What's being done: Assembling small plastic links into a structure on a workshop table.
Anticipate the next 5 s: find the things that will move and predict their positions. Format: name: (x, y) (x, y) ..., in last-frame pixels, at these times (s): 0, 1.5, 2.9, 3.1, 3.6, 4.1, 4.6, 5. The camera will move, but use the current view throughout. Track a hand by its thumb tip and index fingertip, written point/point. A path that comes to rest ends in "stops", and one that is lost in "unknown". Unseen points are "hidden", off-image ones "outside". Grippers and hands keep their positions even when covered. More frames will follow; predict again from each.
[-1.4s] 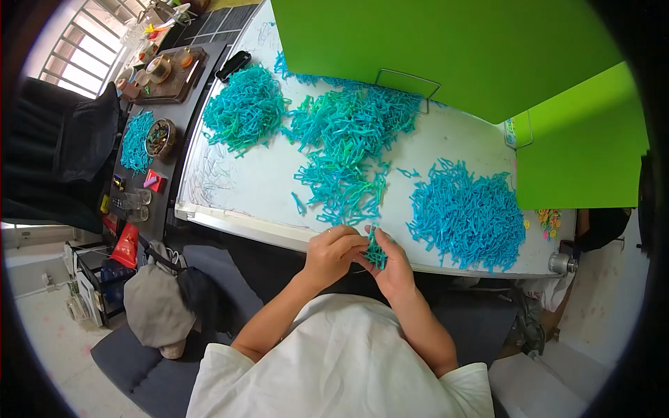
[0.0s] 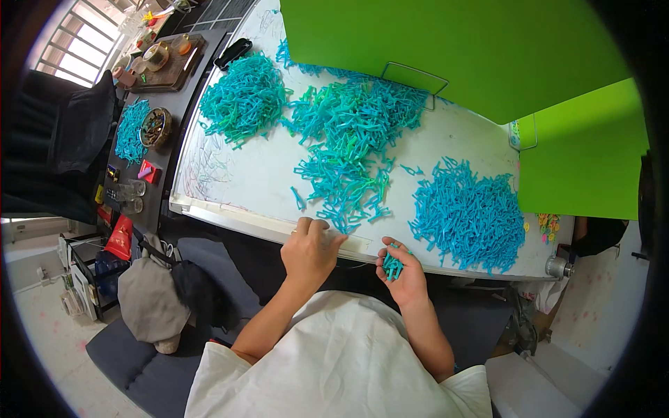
handful of teal-green plastic links: (392, 265) (389, 246) hidden hidden hidden hidden hidden hidden
left hand: (340, 236)/(327, 229) (326, 217)/(325, 206) (327, 239)/(322, 235) (357, 262)/(355, 255) (335, 219)/(327, 213) (338, 206)/(339, 202) (342, 259)/(342, 251) (349, 231)/(339, 219)
right hand: (391, 249)/(384, 240) (395, 240)/(392, 225) (380, 247)/(388, 235) (367, 243)/(352, 241) (378, 243)/(362, 248) (382, 241)/(366, 245) (373, 246)/(356, 251) (380, 252)/(363, 257)

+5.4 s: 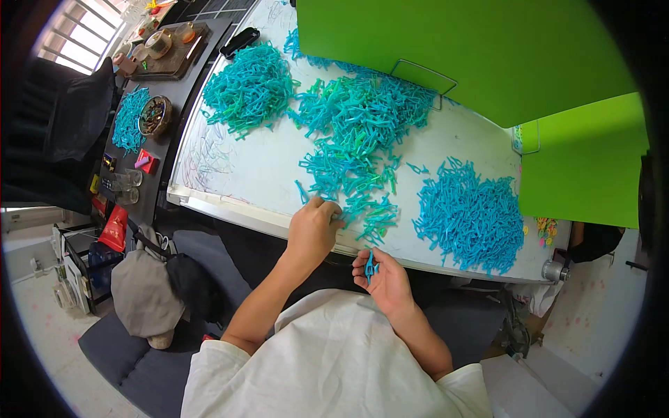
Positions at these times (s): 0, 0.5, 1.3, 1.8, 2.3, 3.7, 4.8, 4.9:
handful of blue plastic links: (370, 268) (368, 264) (368, 263) (357, 268) (360, 270) (359, 262) stops
left hand: (340, 222)/(337, 213) (331, 224)/(328, 221) (344, 215)/(337, 215) (341, 245)/(341, 241) (326, 209)/(322, 200) (314, 193)/(308, 189) (302, 204)/(299, 202) (301, 204)/(297, 203)
right hand: (377, 250)/(361, 254) (374, 246)/(358, 249) (380, 243)/(362, 245) (364, 248)/(348, 252) (365, 251)/(351, 256) (361, 242)/(345, 241) stops

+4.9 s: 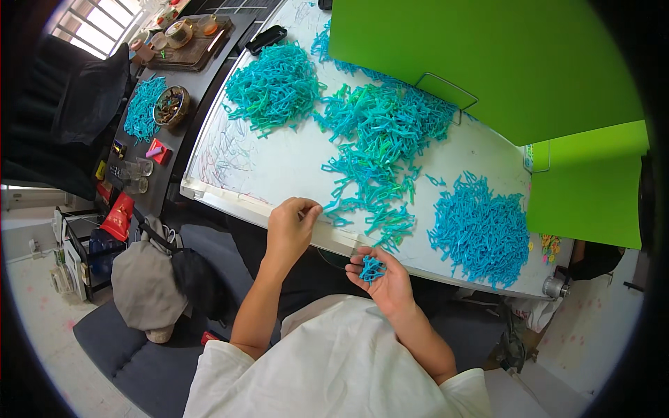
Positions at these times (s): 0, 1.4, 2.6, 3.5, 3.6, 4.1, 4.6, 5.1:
handful of blue plastic links: (371, 270) (380, 273) (403, 272) (399, 268) (404, 262) (408, 269) stops
left hand: (319, 208)/(316, 207) (346, 206)/(343, 203) (372, 218)/(381, 204) (400, 248)/(407, 232) (406, 220)/(414, 201) (415, 189)/(414, 183) (387, 228)/(385, 224) (422, 192)/(423, 187)
right hand: (379, 249)/(361, 250) (389, 251)/(371, 254) (416, 254)/(398, 252) (412, 242)/(395, 238) (416, 242)/(399, 238) (419, 250)/(404, 247) (411, 252)/(394, 247) (414, 253)/(401, 251)

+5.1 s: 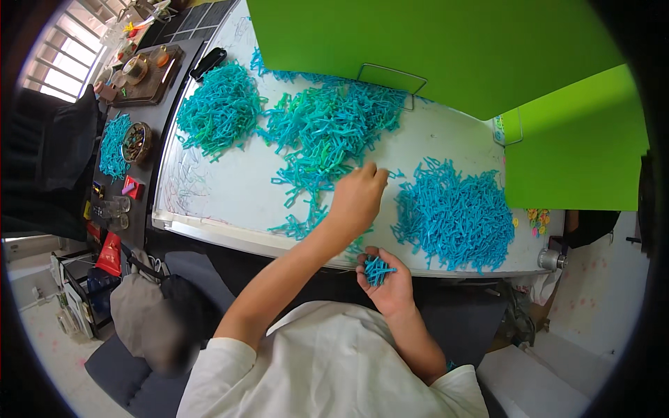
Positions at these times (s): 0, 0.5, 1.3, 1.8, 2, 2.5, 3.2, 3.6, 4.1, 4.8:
handful of blue plastic links: (376, 271) (372, 273) (376, 270) (441, 248) hidden hidden hidden hidden hidden hidden
left hand: (380, 187)/(380, 182) (321, 237)/(321, 234) (275, 243)/(274, 239) (240, 249)/(239, 246) (253, 267)/(253, 267) (233, 243)/(229, 231) (225, 234)/(216, 224) (232, 229)/(223, 230) (225, 227)/(220, 227) (233, 227)/(228, 226)
right hand: (384, 250)/(370, 250) (377, 257)/(362, 254) (390, 250)/(369, 242) (446, 234)/(440, 225) (481, 209)/(477, 200) (495, 237)/(494, 230) (457, 220)/(463, 209) (458, 219)/(462, 210) (487, 229)/(498, 221) (377, 235)/(381, 222)

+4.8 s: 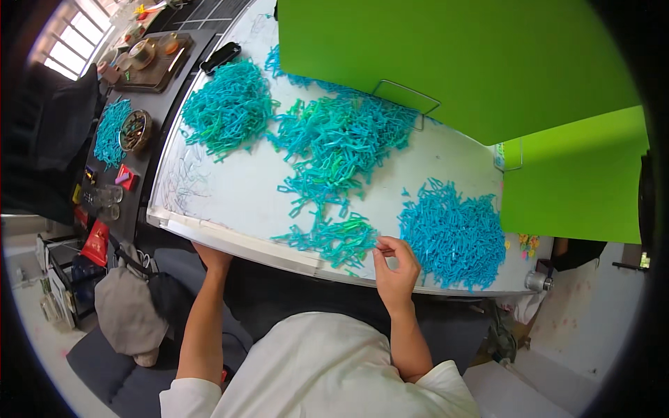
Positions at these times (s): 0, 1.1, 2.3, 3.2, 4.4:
small bunch of blue plastic links: hidden (376, 214) hidden (358, 224) (353, 210)
right hand: (376, 250)/(381, 238) (375, 217)/(374, 210) (338, 209)/(339, 201) (358, 221)/(354, 210) (346, 208)/(341, 202)

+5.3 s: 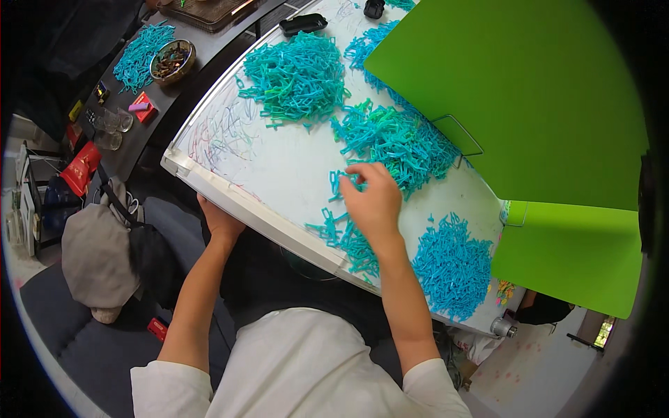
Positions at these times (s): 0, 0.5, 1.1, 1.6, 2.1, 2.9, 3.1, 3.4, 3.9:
small bunch of blue plastic links: (394, 219) (397, 218) (380, 220) (390, 244) (390, 241) (405, 229) (391, 215) (385, 220) (400, 221)
right hand: (348, 182)/(348, 175) (379, 208)/(378, 204) (369, 219)/(374, 212) (374, 244)/(377, 232) (385, 223)/(386, 218) (401, 217)/(395, 212) (376, 213)/(384, 209) (370, 214)/(380, 213) (387, 218)/(392, 213)

